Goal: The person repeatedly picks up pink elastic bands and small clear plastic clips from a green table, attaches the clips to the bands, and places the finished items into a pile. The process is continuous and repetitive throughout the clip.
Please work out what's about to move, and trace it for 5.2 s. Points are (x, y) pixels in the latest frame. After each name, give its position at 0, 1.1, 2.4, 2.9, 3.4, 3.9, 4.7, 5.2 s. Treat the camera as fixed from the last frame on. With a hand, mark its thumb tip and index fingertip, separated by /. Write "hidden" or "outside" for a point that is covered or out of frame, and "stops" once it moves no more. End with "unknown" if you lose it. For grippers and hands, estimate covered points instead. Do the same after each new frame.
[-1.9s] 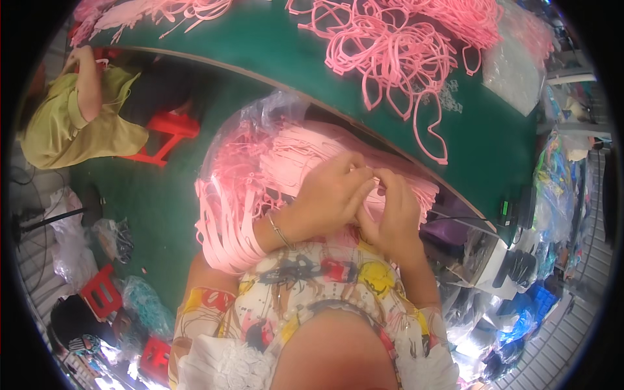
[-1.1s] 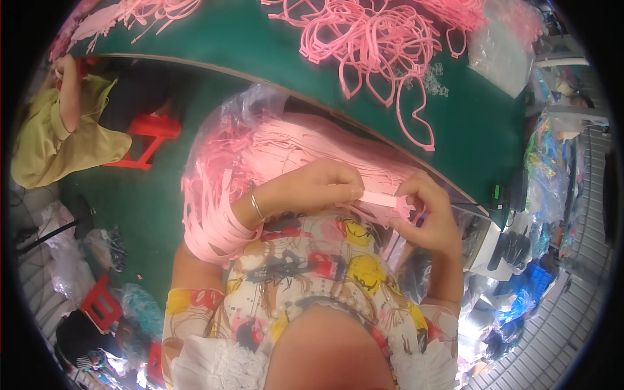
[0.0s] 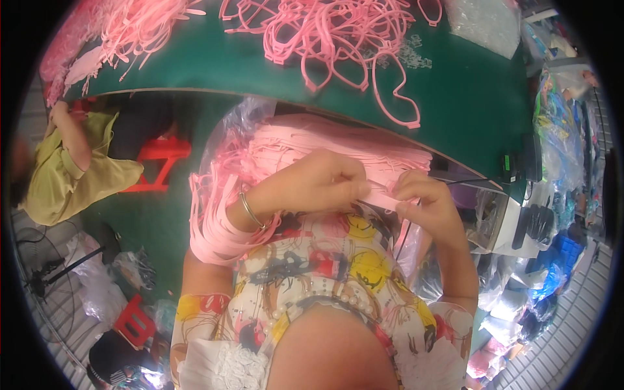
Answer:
pink goggle frame: (402, 195) (415, 187) (417, 188) (427, 185) (428, 203) (419, 187) (407, 191) (399, 192)
pink elastic strap: (380, 200) (385, 197) (385, 202) (397, 205) (401, 208) (398, 200) (384, 209) (383, 202)
small clear plastic clip: hidden (424, 63) (441, 86) (413, 191) (414, 199) (407, 201) (386, 208) (381, 201)
left hand: (365, 189)/(352, 199) (410, 64)/(413, 56) (436, 92)/(433, 86) (404, 187)/(407, 184) (389, 204)/(405, 194) (402, 203)/(401, 195) (380, 206)/(375, 218) (370, 199)/(372, 206)
right hand: (397, 209)/(396, 205) (403, 207)/(402, 205) (405, 211)/(406, 208) (415, 214)/(418, 207) (412, 211)/(413, 208) (410, 206)/(408, 204) (392, 212)/(395, 207) (375, 208)/(380, 193)

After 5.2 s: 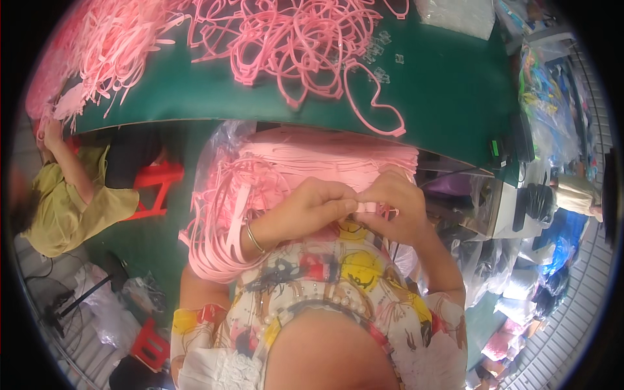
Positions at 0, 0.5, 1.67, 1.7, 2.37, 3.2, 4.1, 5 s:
pink goggle frame: (380, 195) (364, 189) (231, 170) (227, 168) (202, 228) hidden hidden hidden
pink elastic strap: (366, 208) (349, 206) (241, 188) (238, 188) (206, 238) hidden hidden hidden
pink goggle frame: (372, 99) (372, 99) (372, 99) (372, 99) (372, 99) (383, 96) (335, 224) (346, 226)
pink elastic strap: hidden hidden hidden hidden hidden hidden (394, 160) (376, 214)
small clear plastic clip: (363, 207) (349, 205) hidden hidden hidden hidden hidden hidden
left hand: (352, 206)/(356, 212) (346, 206)/(347, 216) (223, 171)/(236, 140) (214, 170)/(228, 136) (282, 172)/(297, 153) (344, 220)/(358, 205) (329, 221)/(339, 209) (353, 209)/(360, 205)
right hand: (359, 214)/(362, 199) (357, 209)/(355, 204) (257, 216)/(254, 191) (253, 216)/(248, 189) (209, 242)/(196, 220) (406, 134)/(403, 123) (395, 150)/(397, 141) (392, 221)/(378, 215)

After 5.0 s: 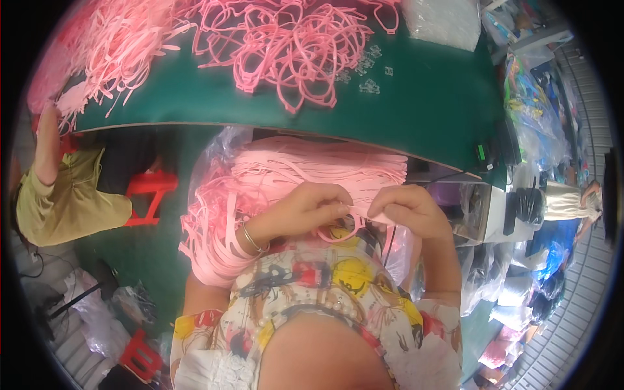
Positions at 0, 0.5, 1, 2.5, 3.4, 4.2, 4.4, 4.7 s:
pink goggle frame: (339, 227) (318, 212) (311, 218) (283, 217) (287, 215) hidden hidden hidden
pink elastic strap: (369, 214) (346, 197) (324, 203) (307, 197) (319, 211) (324, 204) (316, 201) (315, 204)
small clear plastic clip: (388, 71) (388, 71) (388, 71) (388, 71) (388, 71) (353, 143) (311, 193) (309, 198)
left hand: (346, 210)/(353, 207) (308, 200)/(320, 196) (305, 200)/(314, 207) (284, 207)/(285, 212) (301, 220)/(300, 226) (309, 211)/(309, 218) (305, 207)/(308, 213) (303, 208)/(305, 213)
right hand: (384, 220)/(371, 214) (353, 197)/(348, 196) (329, 196)/(326, 202) (328, 190)/(320, 188) (327, 186)/(318, 180) (361, 139)/(355, 134) (319, 191)/(314, 187) (319, 198)/(312, 191)

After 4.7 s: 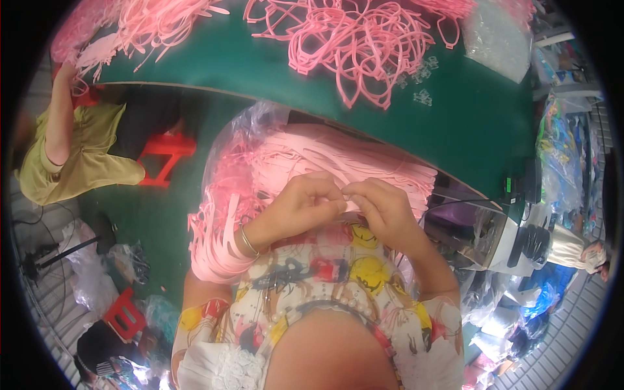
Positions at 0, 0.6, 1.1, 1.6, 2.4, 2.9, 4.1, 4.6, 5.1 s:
pink goggle frame: hidden (321, 222) hidden hidden (330, 200) (329, 201) (335, 209) (324, 212) (318, 205)
pink elastic strap: (351, 205) (344, 214) (350, 216) (341, 203) (337, 180) (336, 199) (338, 201) (338, 196) (325, 184)
small clear plastic clip: (346, 197) (343, 209) (348, 208) (345, 200) (338, 181) (338, 198) (336, 197) (333, 197) (322, 184)
left hand: (338, 207)/(338, 212) (333, 207)/(333, 216) (343, 214)/(349, 207) (339, 206)/(346, 191) (329, 181)/(335, 181) (342, 210)/(334, 198) (330, 203)/(329, 195) (325, 196)/(326, 211) (314, 182)/(323, 189)
right hand: (356, 200)/(349, 191) (353, 209)/(350, 202) (355, 209)/(354, 198) (352, 203)/(350, 208) (341, 175)/(344, 172) (348, 201)/(349, 194) (341, 194)/(343, 208) (338, 197)/(336, 201) (329, 189)/(327, 177)

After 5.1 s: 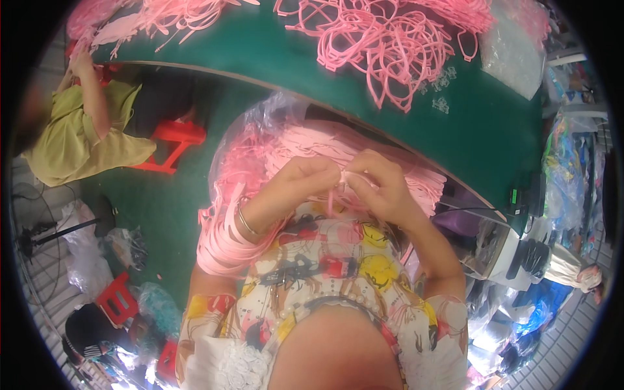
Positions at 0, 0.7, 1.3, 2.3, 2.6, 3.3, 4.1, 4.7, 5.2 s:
pink goggle frame: (336, 199) (437, 158) (376, 168) (390, 196) (390, 199) (398, 200) (412, 197) (427, 198) (428, 198)
pink elastic strap: (345, 178) (454, 188) (381, 191) (380, 180) (374, 181) (371, 186) (383, 203) (404, 202) (406, 203)
left hand: (335, 175)/(342, 184) (317, 159)/(334, 159) (322, 138)/(354, 147) (368, 186)/(376, 169) (368, 190)/(375, 169) (352, 168)/(357, 186) (370, 199)/(358, 205) (401, 179)/(389, 189) (399, 184)/(393, 191)
right hand: (348, 184)/(347, 172) (495, 211)/(474, 194) (418, 212)/(402, 199) (376, 219)/(391, 164) (372, 215)/(382, 166) (383, 209)/(388, 183) (397, 207)/(398, 205) (418, 209)/(420, 212) (419, 212)/(421, 214)

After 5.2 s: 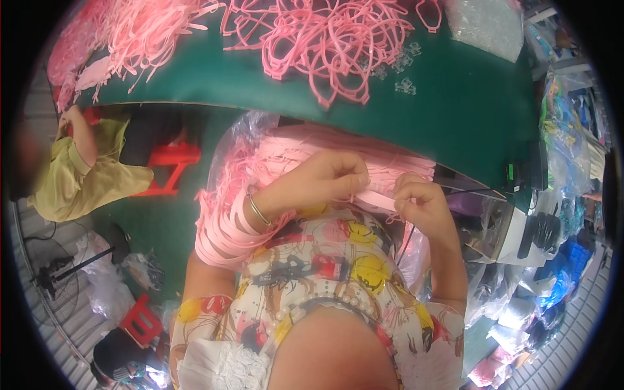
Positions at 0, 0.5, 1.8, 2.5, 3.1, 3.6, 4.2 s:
pink goggle frame: (405, 190) (407, 188) (403, 195) (400, 192) (392, 188) (362, 183) (366, 183)
pink elastic strap: (377, 200) (374, 197) (372, 209) (372, 212) (366, 199) (366, 214) (356, 219)
small clear plastic clip: hidden (400, 83) (388, 190) (382, 202) (379, 197) (366, 212) (361, 210)
left hand: (364, 182)/(360, 189) (393, 104)/(396, 89) (374, 199)/(384, 186) (358, 213)/(374, 199) (367, 206)/(376, 192) (360, 216)/(362, 218) (355, 214)/(359, 225)
right hand: (396, 206)/(398, 209) (393, 204)/(395, 206) (391, 212)/(393, 211) (390, 211)/(393, 212) (384, 199)/(384, 203) (372, 211)/(374, 213) (368, 207)/(371, 207)

